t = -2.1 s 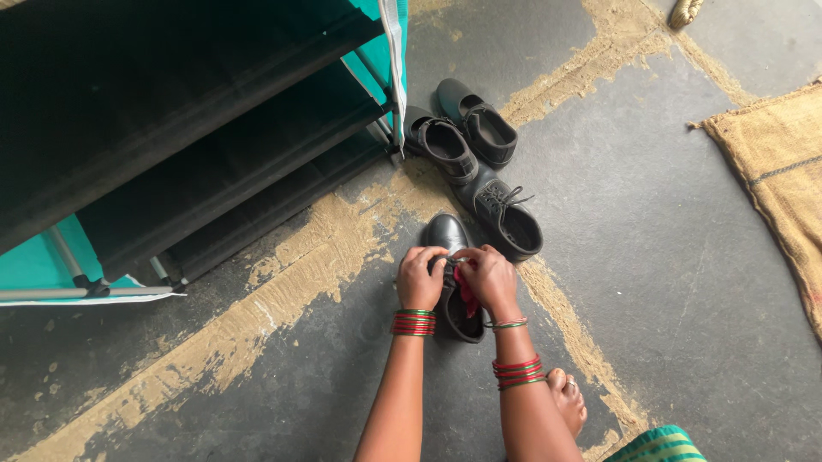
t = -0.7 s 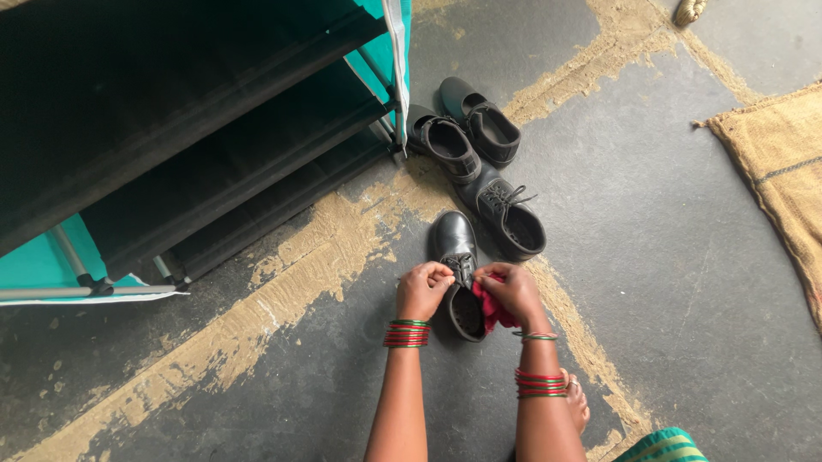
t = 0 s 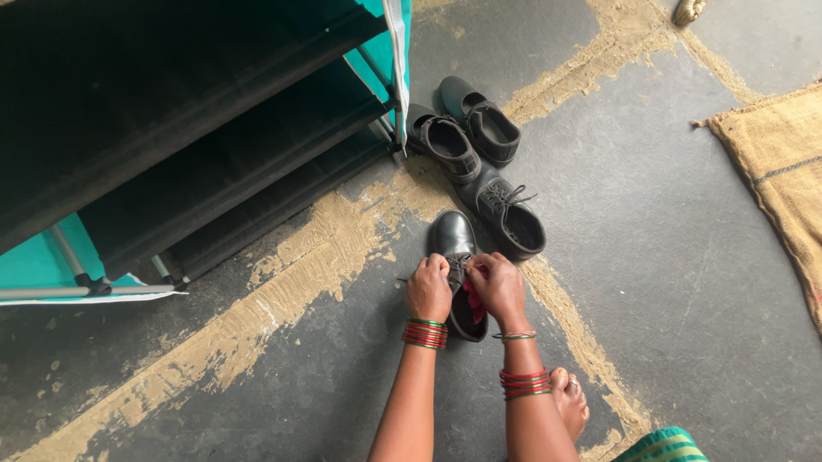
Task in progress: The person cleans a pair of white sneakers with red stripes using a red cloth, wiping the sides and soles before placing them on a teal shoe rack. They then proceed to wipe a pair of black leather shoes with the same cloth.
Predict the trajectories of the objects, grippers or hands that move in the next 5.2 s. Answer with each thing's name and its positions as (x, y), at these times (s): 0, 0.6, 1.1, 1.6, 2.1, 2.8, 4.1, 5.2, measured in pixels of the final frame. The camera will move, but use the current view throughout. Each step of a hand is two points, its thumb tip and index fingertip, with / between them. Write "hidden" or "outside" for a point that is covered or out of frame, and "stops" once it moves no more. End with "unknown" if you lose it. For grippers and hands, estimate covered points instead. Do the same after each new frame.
black lace-up leather shoe: (459, 273) (459, 274) (459, 272) (459, 269) (455, 264) (451, 266) (451, 264) (436, 288)
red cloth: (474, 298) (479, 299) (486, 296) (503, 326) (513, 324) (508, 304) (505, 308) (481, 273)
left hand: (445, 266)/(443, 264) (446, 268)/(445, 267) (442, 263)/(439, 258) (482, 307)/(472, 315) (463, 273)/(471, 274) (455, 281)/(452, 280) (443, 268)/(448, 257) (460, 283)/(457, 286)
right hand: (470, 269)/(473, 265) (474, 270)/(477, 265) (483, 267)/(483, 258) (490, 294)/(493, 296) (501, 288)/(498, 295) (507, 267)/(503, 271) (501, 272)/(499, 275) (498, 250)/(502, 244)

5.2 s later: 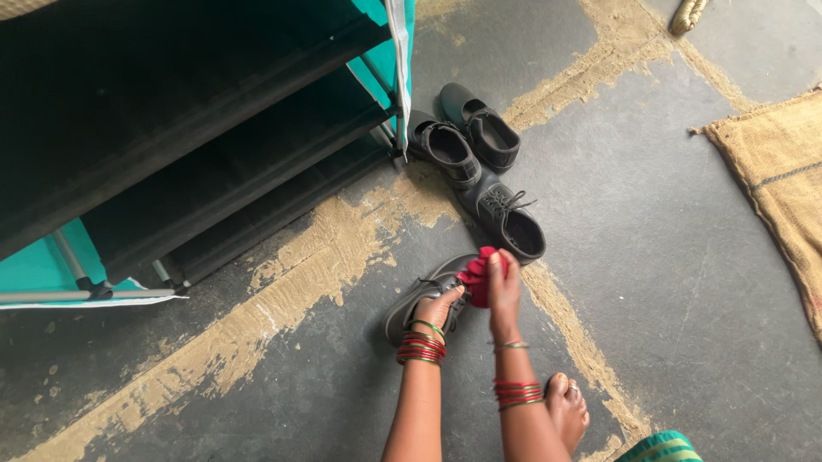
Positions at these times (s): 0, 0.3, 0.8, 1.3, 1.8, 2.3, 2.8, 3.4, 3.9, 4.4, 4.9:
black lace-up leather shoe: (434, 293) (434, 290) (438, 256) (433, 244) (449, 237) (433, 225) (447, 230) (420, 239) (435, 246) (421, 254) (450, 237)
red cloth: (479, 277) (463, 277) (439, 247) (416, 262) (484, 222) (417, 263) (485, 228) (426, 249) (504, 231) (516, 221) (517, 242)
left hand: (458, 287)/(455, 291) (429, 280)/(427, 289) (429, 271)/(434, 265) (406, 264)/(420, 258) (405, 253)/(420, 254) (382, 260)/(400, 256) (405, 252)/(423, 255) (414, 257)/(429, 260) (414, 253)/(422, 269) (413, 262)/(417, 258) (402, 251)/(414, 242)
right hand: (495, 254)/(499, 249) (469, 267)/(483, 253) (446, 253)/(451, 239) (413, 270)/(420, 258) (488, 211)/(499, 209) (419, 264)/(429, 254) (484, 215)/(497, 215) (424, 253)/(435, 244) (503, 222)/(513, 220) (513, 216)/(520, 214) (519, 229)/(528, 226)

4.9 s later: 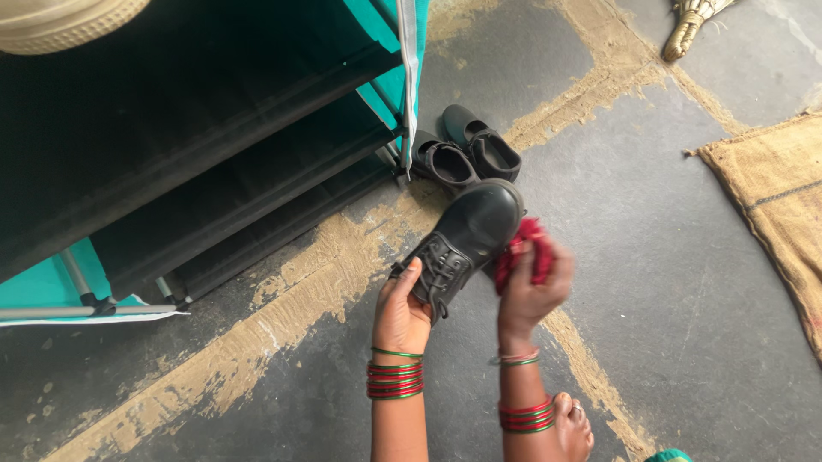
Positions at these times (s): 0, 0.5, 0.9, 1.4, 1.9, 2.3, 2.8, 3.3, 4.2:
black lace-up leather shoe: (457, 248) (434, 247) (443, 258) (420, 284) (422, 300) (421, 305) (430, 302) (424, 302) (421, 296)
red cloth: (524, 253) (459, 252) (532, 235) (490, 276) (442, 275) (446, 276) (494, 274) (408, 290) (429, 270)
left hand: (411, 261)/(422, 252) (410, 263)/(422, 256) (455, 272)/(459, 268) (439, 296)/(431, 304) (436, 313)/(435, 313) (437, 318)/(435, 315) (443, 316)/(440, 311) (427, 305)/(421, 290) (438, 306)/(434, 302)
right hand: (526, 240)/(535, 237) (464, 273)/(466, 243) (536, 241)/(542, 219) (494, 275)/(501, 258) (444, 288)/(444, 268) (452, 287)/(450, 268) (495, 277)/(502, 263) (419, 295)/(409, 281) (441, 281)/(437, 264)

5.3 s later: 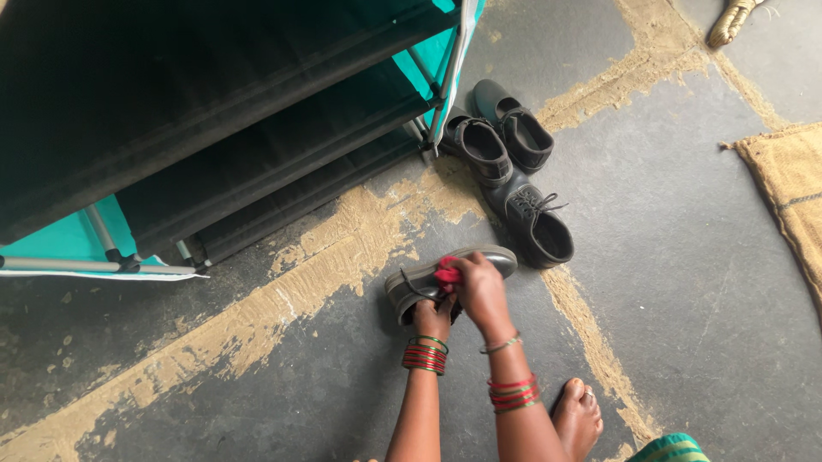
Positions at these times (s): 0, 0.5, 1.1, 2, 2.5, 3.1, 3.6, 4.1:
black lace-up leather shoe: (435, 282) (439, 277) (434, 287) (429, 277) (444, 274) (432, 264) (486, 266) (504, 252)
red cloth: (448, 272) (473, 262) (446, 273) (445, 265) (468, 248) (444, 258) (507, 264) (535, 292)
left hand: (453, 294)/(449, 292) (450, 287)/(444, 294) (433, 283)/(427, 300) (431, 284)/(432, 278) (439, 281)/(442, 278) (418, 263)/(422, 259) (469, 265)/(473, 256) (499, 274)/(500, 248)
right hand: (456, 281)/(452, 263) (480, 278)/(479, 258) (453, 286)/(451, 264) (453, 280)/(446, 259) (473, 259)/(466, 244) (453, 277)/(444, 253) (516, 277)/(505, 255) (542, 314)/(534, 288)

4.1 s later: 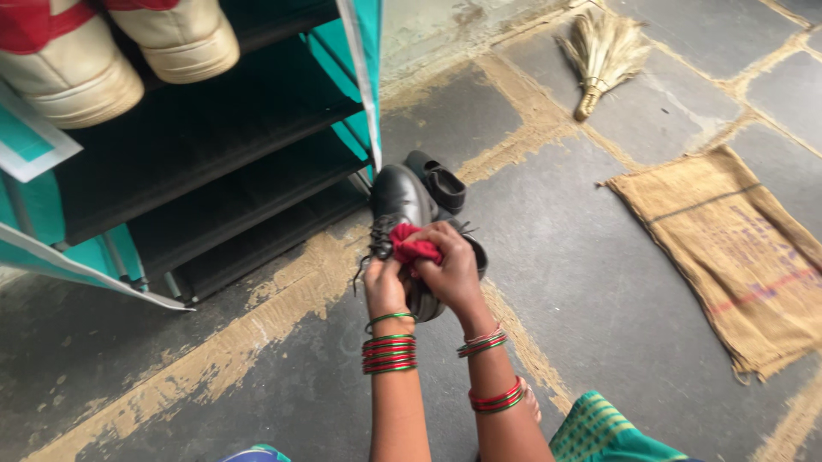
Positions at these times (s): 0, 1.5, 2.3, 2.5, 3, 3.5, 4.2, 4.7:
black lace-up leather shoe: (403, 235) (334, 227) (271, 255) (264, 260) (301, 278) (336, 259) (378, 276) (346, 266)
red cloth: (415, 245) (345, 264) (260, 288) (260, 306) (270, 270) (328, 263) (378, 245) (356, 282)
left hand: (401, 250)/(402, 233) (315, 254)/(334, 247) (254, 283)/(278, 272) (235, 281)/(264, 270) (269, 292)/(293, 282) (305, 271)/(325, 267) (346, 275)/(357, 279) (316, 276)/(331, 278)
right hand: (422, 260)/(413, 242) (345, 274)/(348, 260) (262, 297)/(271, 285) (265, 313)/(276, 299) (273, 264)/(280, 253) (325, 266)/(336, 258) (378, 231)/(390, 225) (351, 281)/(361, 273)

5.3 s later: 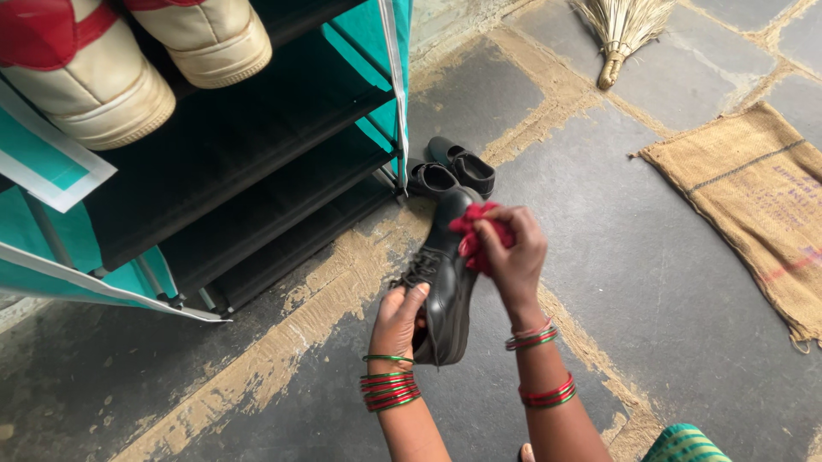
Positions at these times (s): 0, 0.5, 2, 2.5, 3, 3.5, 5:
black lace-up leather shoe: (443, 276) (407, 274) (376, 277) (429, 280) (403, 253) (394, 251) (379, 261)
red cloth: (480, 234) (436, 283) (419, 319) (456, 253) (416, 290) (412, 302) (417, 299)
left hand: (421, 284)/(431, 289) (379, 278)/(389, 282) (353, 292)/(367, 287) (420, 287)/(426, 295) (382, 274)/(402, 278) (377, 272)/(393, 274) (351, 279)/(365, 268)
right hand: (478, 221)/(489, 218) (430, 282)/(434, 274) (411, 319)/(411, 307) (448, 247)/(456, 228) (413, 284)/(415, 271) (409, 296)/(407, 283) (411, 294)/(409, 282)

